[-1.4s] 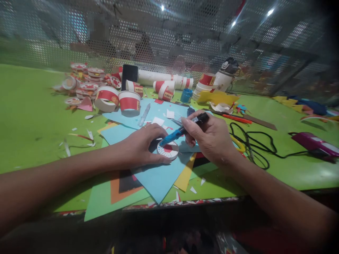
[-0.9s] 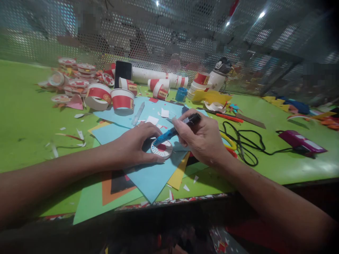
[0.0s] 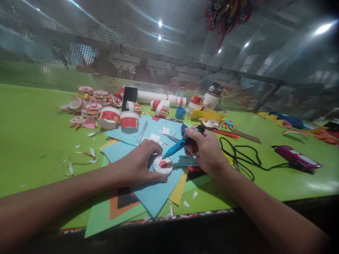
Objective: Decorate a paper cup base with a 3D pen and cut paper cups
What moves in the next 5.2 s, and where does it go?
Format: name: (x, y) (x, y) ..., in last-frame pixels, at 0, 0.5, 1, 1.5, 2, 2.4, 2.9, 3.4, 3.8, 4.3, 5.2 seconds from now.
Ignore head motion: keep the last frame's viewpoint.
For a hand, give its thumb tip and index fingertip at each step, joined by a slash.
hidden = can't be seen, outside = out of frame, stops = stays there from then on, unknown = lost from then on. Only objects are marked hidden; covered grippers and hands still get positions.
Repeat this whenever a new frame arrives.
black pen with blue-coated tip: (184, 143) (180, 144) (180, 143) (177, 145) (176, 146) (176, 146) (176, 146) (175, 146) (175, 146) (175, 146) (174, 149)
right hand: (186, 127)/(191, 135) (180, 131)/(182, 138) (180, 130)/(184, 138) (176, 134)/(180, 140) (173, 135)/(178, 141) (174, 136)/(178, 141) (174, 135)/(179, 142) (173, 135)/(178, 141) (173, 135)/(179, 142) (173, 135)/(179, 142) (168, 147)/(173, 151)

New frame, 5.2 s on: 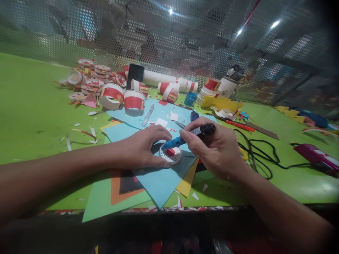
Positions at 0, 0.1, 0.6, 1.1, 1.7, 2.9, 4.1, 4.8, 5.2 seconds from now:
black pen with blue-coated tip: (188, 137) (188, 136) (198, 130) (192, 133) (190, 134) (204, 129) (191, 134) (192, 134) (200, 133)
right hand: (181, 134)/(186, 139) (181, 132)/(186, 138) (202, 114)/(205, 128) (190, 122)/(193, 132) (187, 124)/(191, 133) (205, 114)/(207, 129) (187, 125)/(191, 135) (191, 122)/(195, 134) (198, 119)/(202, 133)

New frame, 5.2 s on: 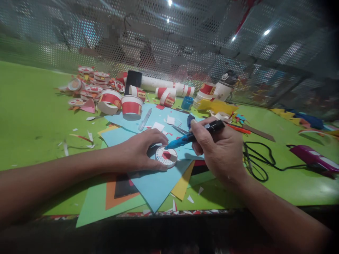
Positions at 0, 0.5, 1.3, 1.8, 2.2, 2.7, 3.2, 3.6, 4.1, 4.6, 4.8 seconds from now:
black pen with blue-coated tip: (192, 136) (189, 136) (186, 137) (185, 137) (185, 138) (184, 139) (189, 136) (187, 137) (214, 109) (205, 85) (197, 89)
left hand: (168, 168)/(168, 148) (168, 168)/(169, 149) (169, 168)/(169, 152) (169, 167)/(168, 153) (170, 167)/(169, 152) (170, 167)/(168, 153) (169, 166)/(171, 149) (167, 166)/(169, 148) (165, 168)/(170, 148) (160, 165)/(169, 151) (158, 166)/(170, 151)
right hand: (190, 123)/(195, 136) (188, 126)/(191, 132) (184, 127)/(190, 134) (183, 127)/(188, 134) (182, 129)/(187, 137) (179, 130)/(187, 139) (188, 126)/(194, 136) (185, 127)/(190, 135) (222, 93)/(224, 107) (206, 76)/(209, 75) (197, 82)/(199, 81)

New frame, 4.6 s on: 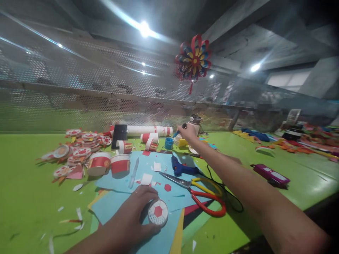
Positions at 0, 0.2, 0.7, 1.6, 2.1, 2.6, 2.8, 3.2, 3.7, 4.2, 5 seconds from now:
black pen with blue-coated tip: (179, 131) (174, 132) (171, 133) (179, 133) (176, 136) (179, 136) (184, 135) (186, 157) (176, 184) (172, 194) (171, 194)
left hand: (155, 225)/(161, 205) (153, 227)/(161, 205) (151, 229)/(161, 204) (154, 225)/(161, 204) (154, 224)/(161, 205) (156, 225)/(161, 204) (157, 224)/(160, 203) (160, 228)/(160, 201) (162, 229)/(161, 201) stops
right hand: (178, 125)/(180, 123) (173, 128)/(175, 126) (169, 129)/(171, 126) (177, 131)/(178, 128) (174, 133)/(174, 130) (177, 131)/(176, 129) (184, 129)/(183, 128) (190, 148)/(187, 152) (174, 178)/(176, 179) (168, 191)/(171, 191) (167, 194)/(170, 194)

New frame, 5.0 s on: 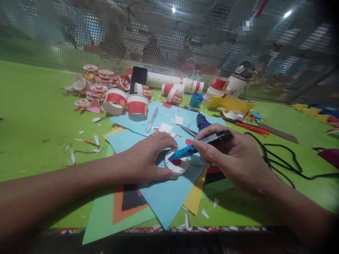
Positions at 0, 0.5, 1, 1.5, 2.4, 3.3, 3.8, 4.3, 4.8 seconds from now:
black pen with blue-coated tip: (199, 145) (202, 144) (203, 143) (200, 144) (199, 147) (201, 144) (200, 144) (198, 143) (215, 139)
right hand: (194, 143)/(197, 145) (197, 138)/(203, 143) (197, 137)/(202, 141) (195, 140)/(199, 142) (189, 146)/(192, 147) (195, 139)/(200, 143) (193, 142)/(198, 143) (187, 141)/(196, 144) (209, 132)/(215, 140)

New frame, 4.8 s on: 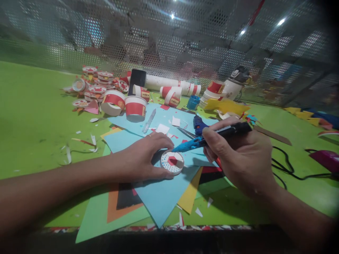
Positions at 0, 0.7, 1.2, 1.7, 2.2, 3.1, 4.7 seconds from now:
black pen with blue-coated tip: (208, 139) (198, 144) (196, 145) (195, 144) (194, 145) (197, 146) (220, 136)
right hand: (202, 132)/(208, 140) (191, 137)/(198, 144) (189, 138)/(196, 144) (187, 141)/(194, 145) (184, 142)/(194, 146) (189, 141)/(196, 146) (210, 127)/(216, 136)

